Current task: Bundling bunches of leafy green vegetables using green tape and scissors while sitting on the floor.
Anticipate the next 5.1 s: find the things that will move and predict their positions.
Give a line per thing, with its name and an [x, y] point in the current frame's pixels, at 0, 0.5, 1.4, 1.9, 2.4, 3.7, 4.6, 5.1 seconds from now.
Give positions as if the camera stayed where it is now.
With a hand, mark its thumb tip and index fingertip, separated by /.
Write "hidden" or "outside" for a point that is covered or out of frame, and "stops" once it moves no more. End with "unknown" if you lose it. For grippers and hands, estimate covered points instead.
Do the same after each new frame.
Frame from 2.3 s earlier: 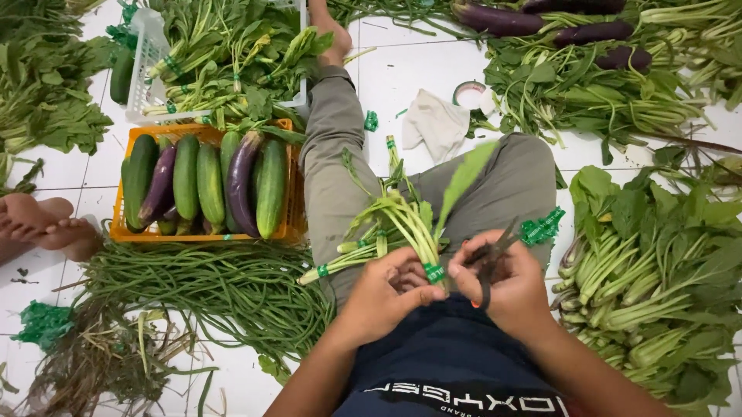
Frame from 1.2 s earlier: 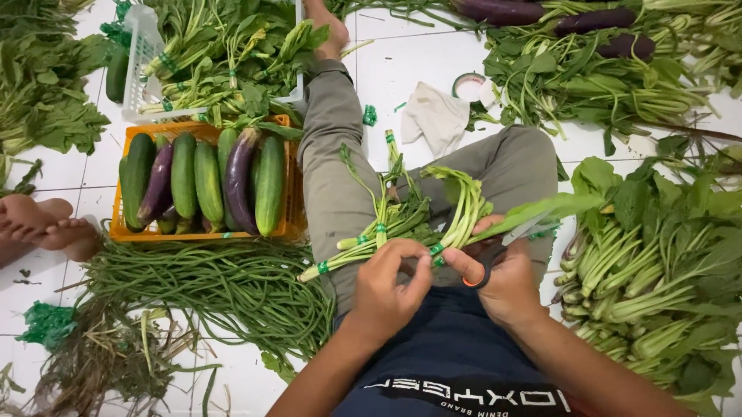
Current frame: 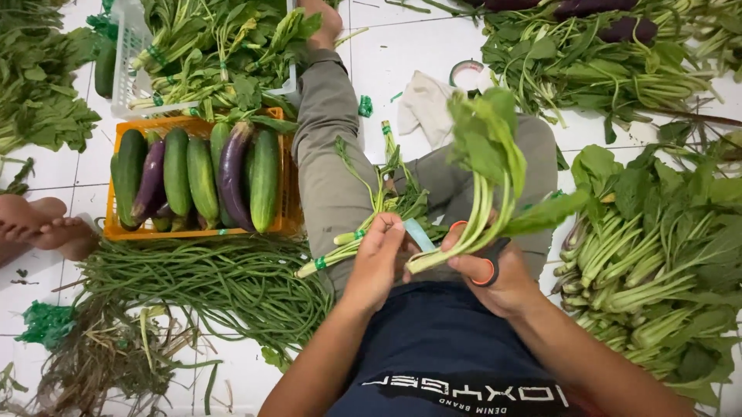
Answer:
black and orange scissors: [487, 253] [576, 243] [690, 256] [687, 257] [623, 253] [734, 289] [605, 244] [521, 258]
curved bunch of leafy greens: [493, 191] [575, 187] [662, 193] [659, 197] [636, 191] [677, 249] hidden hidden
small bunch of leafy greens: [362, 233] [362, 233] [362, 233] [362, 233] [362, 233] [373, 226] [329, 224] [370, 182]
strip of green tape: [419, 235] [428, 222] [549, 220] [547, 230] hidden hidden hidden hidden
strip of green tape: [359, 234] [359, 234] [359, 234] [359, 234] [359, 234] [368, 236] [302, 226] [389, 219]
left hand: [396, 225]/[403, 226] [415, 208]/[418, 208] [523, 250]/[549, 236] [537, 236]/[548, 212] [505, 210]/[506, 207] [360, 249]/[354, 242] [300, 234]/[280, 216] [382, 240]/[385, 211]
right hand: [450, 263]/[467, 230] [534, 243]/[536, 227] [652, 243]/[676, 224] [649, 245]/[666, 227] [579, 244]/[603, 220] [707, 303]/[720, 302] [582, 256]/[604, 234] [497, 275]/[493, 241]

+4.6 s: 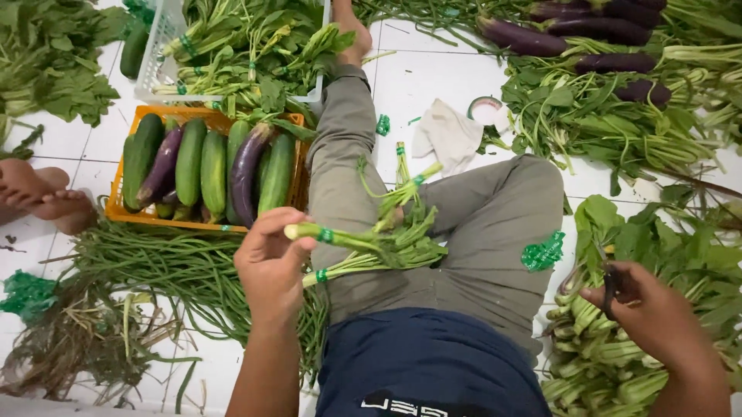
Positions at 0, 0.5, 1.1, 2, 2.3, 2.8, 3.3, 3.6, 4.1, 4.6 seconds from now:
black and orange scissors: [610, 290] [530, 293] [477, 342] [459, 327] [458, 319] [471, 328] [463, 330] [497, 318] [477, 305] [487, 287]
small bunch of leafy greens: [365, 241] [410, 204] [396, 224] [411, 236] [414, 229] [421, 243] [409, 244] [409, 249] [416, 252] [424, 256]
strip of green tape: [326, 235] [407, 237] [414, 254] [434, 269] [434, 269] [447, 275] [432, 278] [433, 282] [440, 291] [449, 298]
left hand: [316, 242]/[298, 220] [393, 256]/[398, 227] [419, 275]/[427, 229] [440, 294]/[448, 253] [441, 293]/[450, 256] [438, 300]/[453, 262] [438, 299]/[441, 271] [437, 302]/[440, 260] [451, 313]/[434, 302] [448, 312]/[451, 266]
right hand: [586, 299]/[608, 278] [503, 308]/[502, 272] [458, 374]/[476, 337] [458, 371]/[453, 328] [459, 361]/[450, 323] [492, 367]/[464, 332] [455, 372]/[455, 333] [463, 337]/[479, 286] [453, 308]/[467, 272] [461, 302]/[477, 282]

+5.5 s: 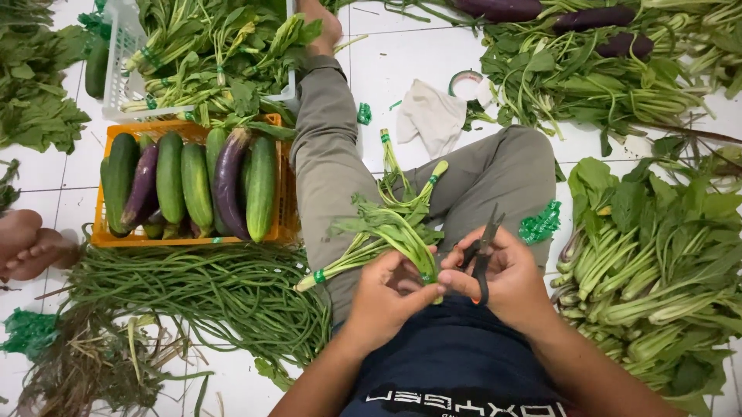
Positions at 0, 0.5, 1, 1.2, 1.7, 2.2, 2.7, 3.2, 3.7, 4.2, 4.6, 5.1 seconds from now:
black and orange scissors: [483, 255] [482, 253] [481, 253] [482, 252] [473, 259] [508, 243] [635, 210] [551, 246] [549, 238] [502, 249] [608, 243] [714, 277]
small bunch of leafy greens: [406, 240] [411, 242] [420, 244] [422, 246] [427, 239] [423, 242] [388, 236] [404, 236] [404, 233] [447, 228] [583, 219] [688, 286]
long bunch of leafy greens: [354, 256] [354, 256] [354, 256] [354, 256] [354, 256] [354, 256] [354, 256] [354, 256] [354, 256] [354, 256] [354, 256] [401, 252]
strip of green tape: [429, 277] [439, 279] [438, 277] [440, 275] [430, 276] [453, 264] [595, 200] [542, 225] [532, 232] [547, 239] [559, 245] [575, 253]
left hand: [437, 293]/[433, 253] [439, 296]/[436, 250] [431, 298]/[438, 256] [428, 294]/[438, 249] [413, 265]/[420, 243] [398, 261]/[400, 228] [369, 251]/[374, 228] [387, 259]/[388, 235] [388, 259]/[390, 235] [434, 290]/[439, 243] [399, 305]/[399, 249] [327, 290]/[315, 265]
right hand: [447, 282]/[463, 248] [452, 277]/[463, 247] [452, 279]/[461, 248] [453, 278]/[462, 247] [446, 282]/[456, 254] [465, 267]/[478, 237] [610, 203]/[642, 190] [541, 241]/[553, 231] [531, 245]/[548, 221] [482, 268]/[472, 239] [566, 237]/[599, 197] [694, 301]/[711, 295]

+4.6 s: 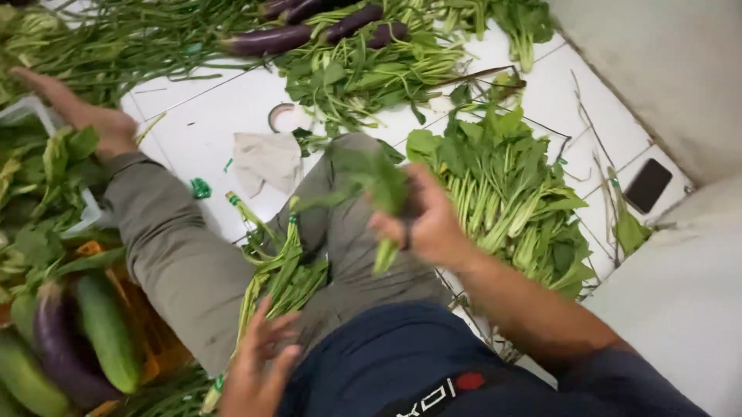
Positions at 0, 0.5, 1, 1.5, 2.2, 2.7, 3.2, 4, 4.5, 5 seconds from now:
black and orange scissors: [408, 214] [520, 181] [530, 167] [447, 186] [337, 369] [339, 361] [339, 355] [347, 344] [347, 330] [400, 238]
small bunch of leafy greens: [385, 203] [510, 196] [501, 208] hidden hidden hidden hidden hidden hidden hidden
long bunch of leafy greens: [269, 295] [272, 304] [257, 310] [192, 251] [199, 281] [209, 285] [199, 297] [170, 315] [130, 388] [126, 410]
strip of green tape: [219, 383] hidden hidden hidden [232, 362] [244, 358] [259, 349] [233, 364] [278, 336] [352, 232]
left hand: [295, 356]/[270, 302] [242, 372]/[216, 354] [215, 382]/[211, 380] [181, 360]/[192, 351] [241, 341]/[247, 322] [262, 340]/[253, 323] [274, 343]/[261, 317] [254, 364]/[238, 305] [203, 366]/[212, 400] [160, 398]/outside
right hand: [376, 227]/[385, 180] [518, 206]/[526, 194] [513, 181]/[535, 174] [432, 204]/[440, 163] outside/[336, 365] [352, 407]/[342, 361] [351, 392]/[341, 351] [349, 378]/[349, 340] [354, 367]/[350, 334] [393, 258]/[405, 245]

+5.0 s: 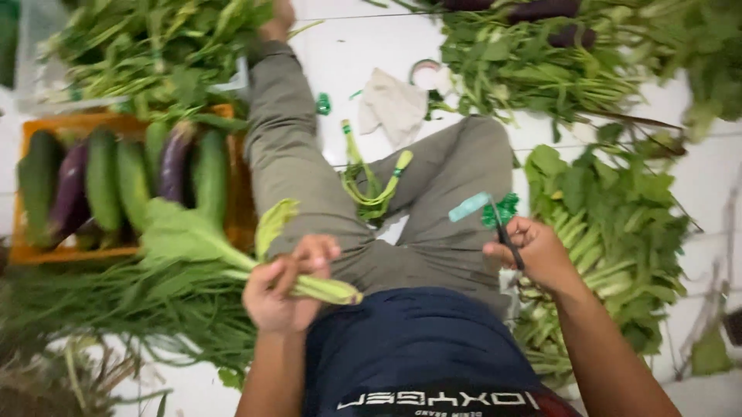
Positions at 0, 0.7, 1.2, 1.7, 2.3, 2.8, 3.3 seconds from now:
black and orange scissors: [504, 235] [499, 255] [524, 274] [510, 215] [520, 215] [420, 243] [464, 241]
long bunch of leafy greens: [238, 261] [235, 267] [237, 268] [241, 265] [235, 267] [287, 262] [388, 224]
strip of green tape: [468, 207] [486, 220] hidden hidden hidden hidden hidden
left hand: [273, 265]/[276, 291] [275, 258]/[278, 293] [277, 257]/[278, 291] [281, 256]/[280, 291] [277, 254]/[279, 288] [362, 249]/[367, 210] [366, 274]/[366, 251]
right hand: [489, 250]/[505, 244] [484, 274]/[504, 265] [512, 288]/[508, 275] [504, 226]/[508, 197] [501, 217]/[514, 195] [395, 281]/[396, 233] [446, 259]/[452, 232]

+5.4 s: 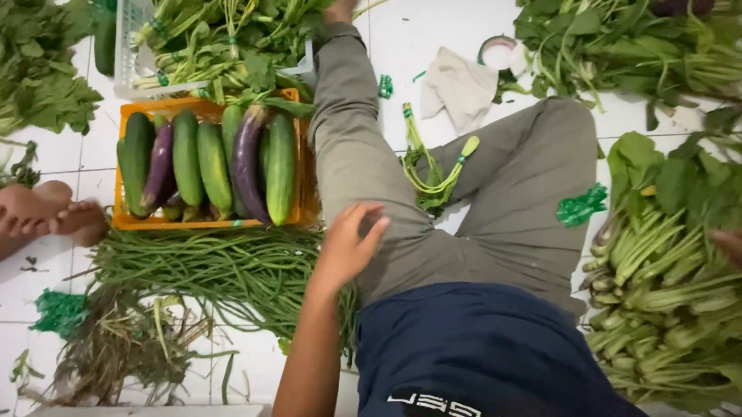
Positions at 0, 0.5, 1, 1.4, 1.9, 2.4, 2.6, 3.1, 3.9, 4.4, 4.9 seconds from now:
black and orange scissors: hidden [532, 263] [536, 238] [489, 306] [483, 305] [475, 300] [476, 296] [518, 278] [501, 260] [505, 242] [531, 229]
thin bunch of leafy greens: [444, 185] [441, 157] [432, 201] [437, 235] [443, 245] [447, 250] [451, 252] [438, 253] [459, 258] [453, 245] [406, 259]
strip of green tape: [461, 159] [442, 154] [437, 176] [435, 223] [443, 234] [449, 239] [454, 241] [439, 241] [465, 253] [456, 243] [485, 233]
left hand: [387, 225]/[384, 208] [443, 163]/[432, 161] [434, 190]/[444, 179] [428, 235]/[431, 228] [433, 248]/[430, 241] [442, 257]/[437, 244] [449, 262]/[440, 250] [433, 256]/[433, 249] [457, 270]/[456, 256] [471, 282]/[463, 230] [398, 225]/[398, 267]
right hand: [680, 228]/[688, 229] [513, 272]/[518, 275] [507, 259]/[508, 229] [475, 350]/[480, 310] [476, 349]/[484, 309] [467, 335]/[477, 299] [467, 330]/[479, 298] [511, 308]/[515, 269] [474, 271]/[497, 234] [474, 259]/[495, 230] [500, 235]/[525, 208]

